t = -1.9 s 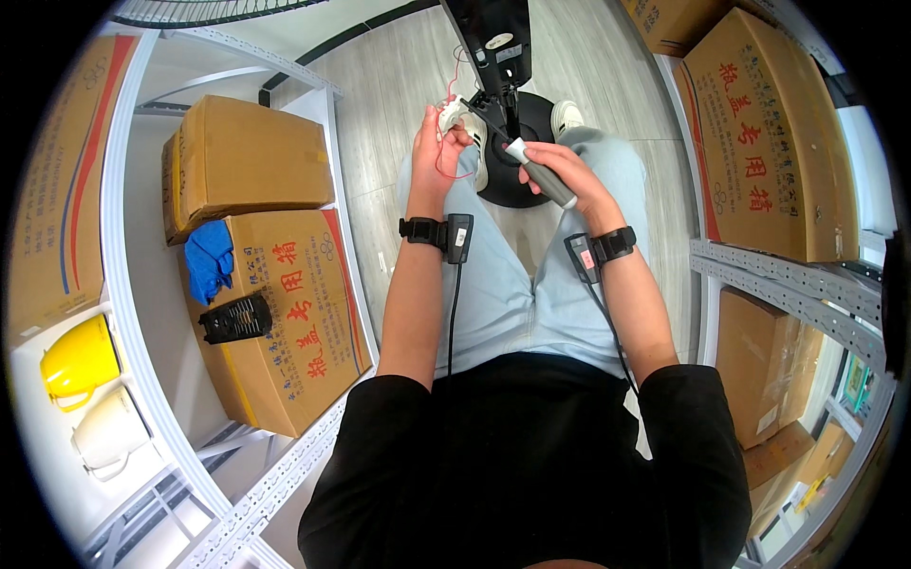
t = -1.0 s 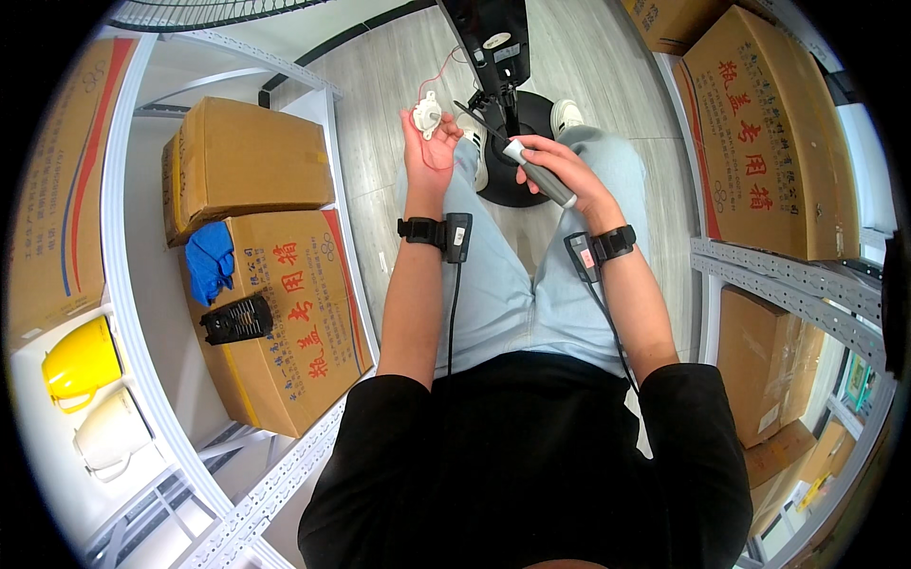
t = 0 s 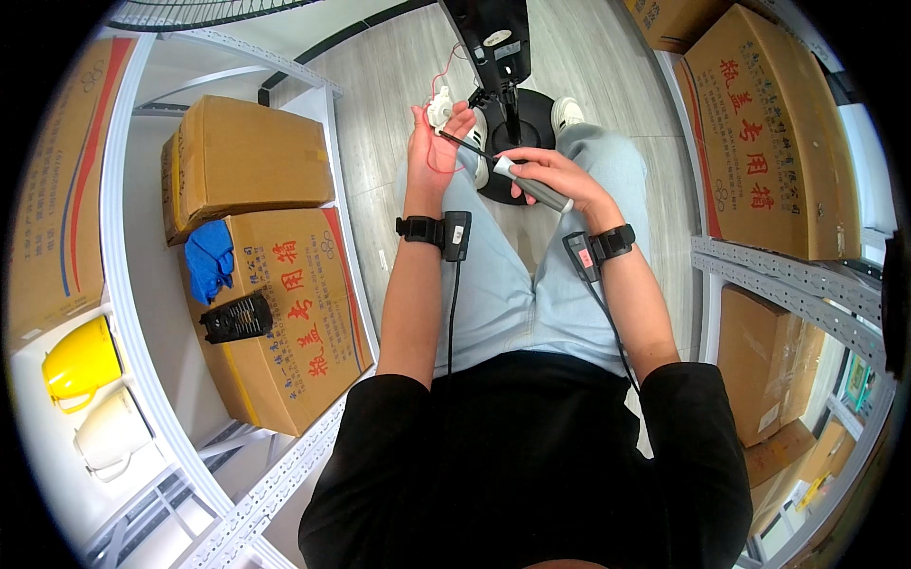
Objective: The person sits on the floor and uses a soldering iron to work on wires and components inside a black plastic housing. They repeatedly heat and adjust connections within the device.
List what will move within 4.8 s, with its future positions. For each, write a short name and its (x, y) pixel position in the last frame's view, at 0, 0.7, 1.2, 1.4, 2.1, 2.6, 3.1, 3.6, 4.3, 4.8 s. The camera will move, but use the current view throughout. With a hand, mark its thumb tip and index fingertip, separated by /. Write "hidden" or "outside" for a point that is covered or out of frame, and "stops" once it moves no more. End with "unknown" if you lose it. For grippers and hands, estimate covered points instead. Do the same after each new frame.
gray-handled screwdriver: (512, 172) (512, 171) (510, 167) (511, 166) (512, 161) (513, 157) (514, 156) (516, 154) (522, 147) (508, 161)
round white timer switch with red wires: (440, 111) (444, 110) (453, 107) (453, 106) (451, 103) (456, 99) (450, 107) stops
left hand: (407, 109)/(444, 99) (412, 107)/(447, 97) (425, 106)/(451, 97) (426, 106)/(451, 95) (457, 116)/(445, 86) (460, 116)/(443, 86) (447, 114)/(446, 93) (439, 111)/(445, 96) (415, 107)/(441, 96) (429, 107)/(447, 97)
right hand: (512, 167)/(496, 161) (513, 169)/(496, 159) (511, 178)/(495, 153) (510, 174)/(494, 151) (513, 162)/(495, 146) (515, 156)/(497, 140) (516, 156)/(498, 142) (519, 154)/(502, 140) (526, 143)/(510, 129) (511, 163)/(496, 148)

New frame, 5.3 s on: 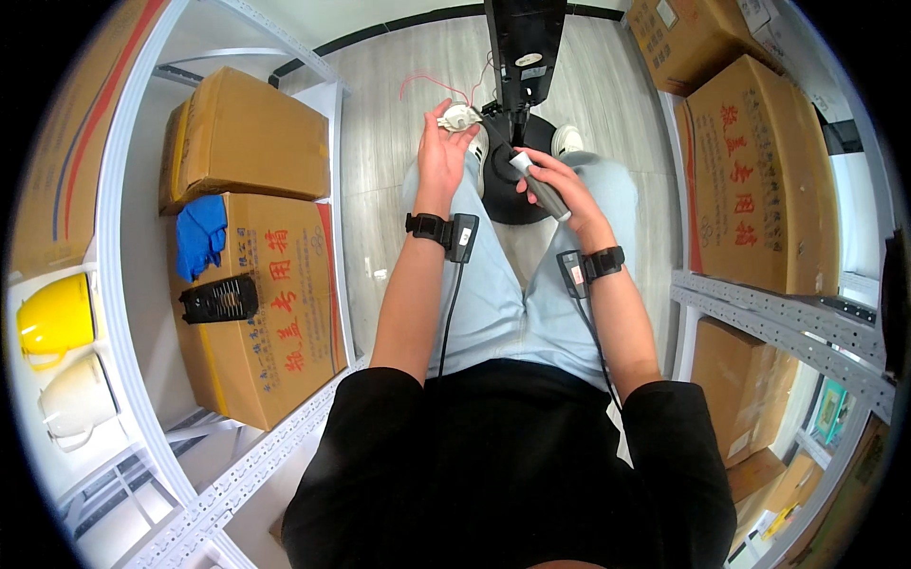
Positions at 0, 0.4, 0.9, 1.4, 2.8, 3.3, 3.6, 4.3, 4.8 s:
gray-handled screwdriver: (525, 168) (531, 155) (521, 158) (498, 162) (525, 135) stops
round white timer switch with red wires: (458, 118) (468, 117) (463, 116) (461, 118) (489, 116) stops
left hand: (426, 111)/(450, 101) (452, 110)/(464, 106) (456, 116)/(461, 109) (455, 118)/(456, 105) (481, 123)/(485, 105) (483, 126)/(483, 105) (484, 126)/(483, 104) (490, 131)/(470, 94) (495, 135)/(471, 90)
right hand: (532, 167)/(516, 152) (538, 156)/(525, 141) (521, 162)/(508, 154) (499, 168)/(489, 160) (505, 124)/(493, 131) (499, 121)/(494, 129) (499, 120)/(493, 130) (499, 118)/(494, 121) (507, 114)/(497, 128)

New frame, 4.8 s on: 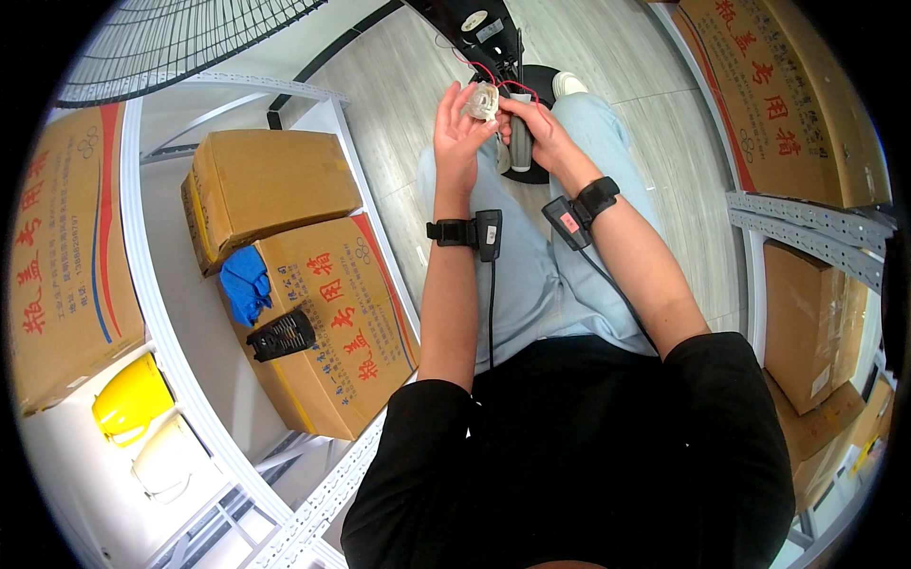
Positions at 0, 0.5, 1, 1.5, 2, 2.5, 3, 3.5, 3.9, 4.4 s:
gray-handled screwdriver: (521, 105) (518, 102) (518, 102) (519, 101) (517, 100) (523, 97) (521, 102) (548, 104) (556, 116) (555, 123)
round white timer switch with red wires: (484, 102) (481, 100) (484, 101) (481, 98) (484, 102) (484, 100) (469, 93) (433, 89) (446, 83) (469, 81)
left hand: (494, 123)/(455, 83) (491, 121)/(455, 83) (498, 125)/(457, 80) (493, 123)/(448, 80) (498, 129)/(458, 81) (497, 125)/(463, 82) (465, 106)/(452, 89) (412, 100)/(433, 85) (428, 84)/(443, 79) (457, 73)/(463, 72)
right hand: (500, 96)/(495, 114) (497, 101)/(490, 104) (499, 99)/(495, 105) (496, 99)/(489, 100) (494, 96)/(496, 111) (498, 94)/(494, 99) (493, 103)/(489, 99) (528, 102)/(524, 101) (534, 116)/(532, 114) (541, 136)/(537, 123)

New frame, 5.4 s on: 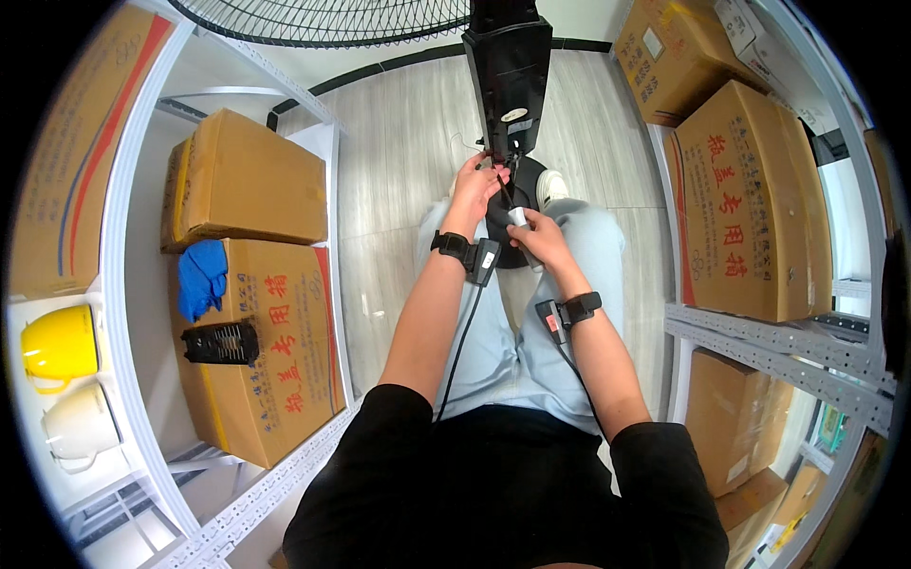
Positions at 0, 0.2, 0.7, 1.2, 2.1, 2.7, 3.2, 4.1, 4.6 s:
right hand: (509, 228)/(510, 220) (511, 227)/(511, 220) (511, 224)/(509, 217) (510, 214)/(522, 200) (512, 213)/(524, 198) (511, 214)/(520, 205) (508, 233)/(511, 225) (509, 231)/(521, 216) (509, 232)/(523, 216)

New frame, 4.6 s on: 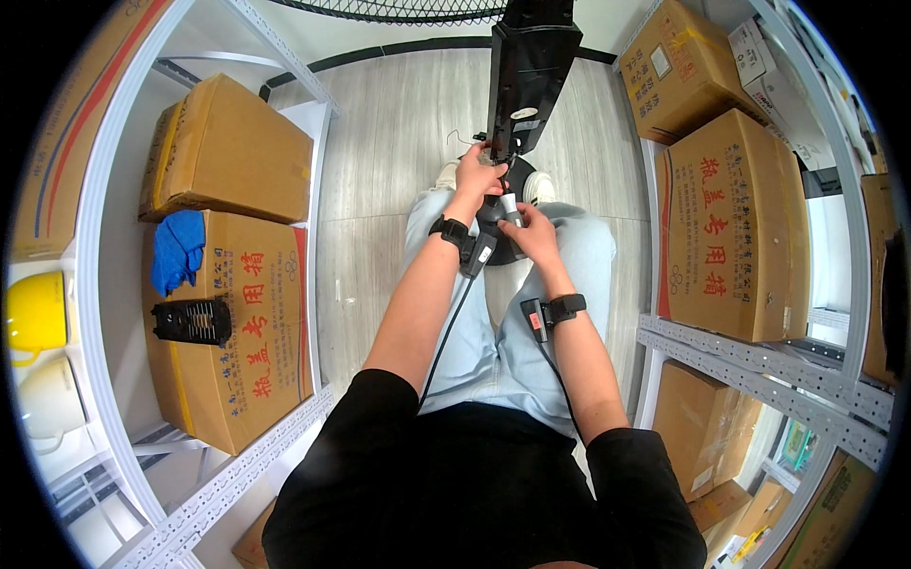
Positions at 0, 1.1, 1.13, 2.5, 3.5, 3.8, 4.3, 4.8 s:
left hand: (507, 169)/(489, 144) (508, 170)/(488, 149) (509, 169)/(490, 149) (509, 173)/(496, 155) (509, 174)/(493, 147) (508, 173)/(491, 146) (307, 213)/(313, 208) (208, 328)/(226, 304)
right hand: (500, 223)/(514, 209) (500, 224)/(513, 209) (501, 222)/(513, 207) (499, 225)/(514, 208) (502, 223)/(513, 211) (506, 219)/(512, 213) (505, 224)/(504, 225) (498, 219)/(498, 220)

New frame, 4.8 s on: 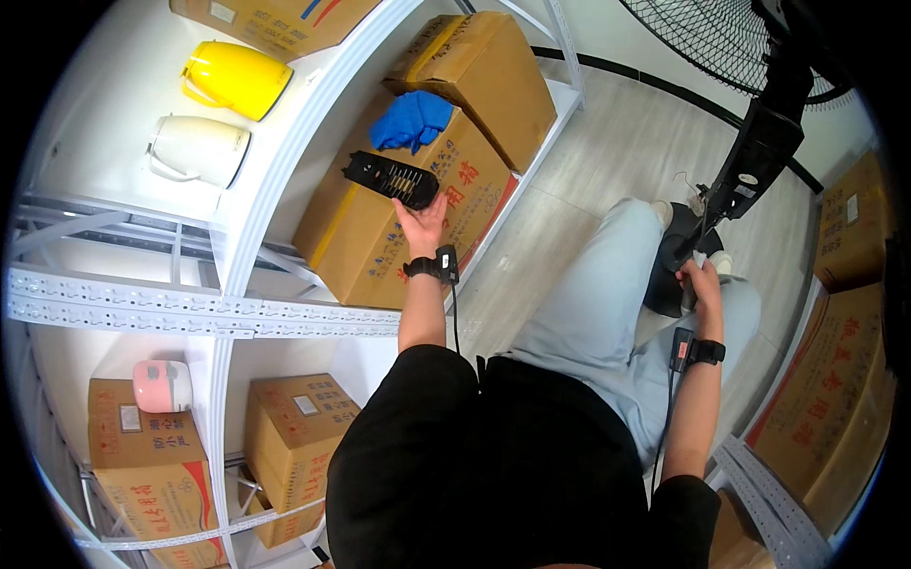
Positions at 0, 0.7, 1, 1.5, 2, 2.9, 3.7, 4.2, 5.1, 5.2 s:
gray-handled screwdriver: (697, 260) (690, 261) (692, 262) (695, 261) (688, 259) (695, 243) (721, 235) (694, 184) (689, 230) (691, 230)
round white timer switch with red wires: (696, 203) (696, 203) (696, 203) (696, 203) (696, 203) (696, 203) (682, 195) (672, 189) (664, 221) (666, 218)
black slotted plastic panel cover: (391, 179) (419, 155) (512, 120) (652, 176) (650, 193) (623, 190) (613, 183) (617, 189) (633, 210) (630, 212)
left hand: (395, 199)/(421, 192) (441, 183)/(444, 175) (529, 169)/(530, 156) (648, 236)/(649, 221) (639, 207)/(644, 205) (610, 161)/(626, 167) (604, 160)/(615, 162) (610, 163)/(618, 165) (620, 179)/(635, 186) (618, 182)/(633, 190)
right hand: (685, 261)/(683, 263) (678, 259)/(677, 261) (678, 255)/(674, 256) (686, 245)/(675, 241) (671, 252)/(671, 239) (679, 238)/(684, 235) (690, 218)/(697, 217) (673, 185)/(680, 174) (669, 230)/(679, 221) (669, 228)/(678, 217)

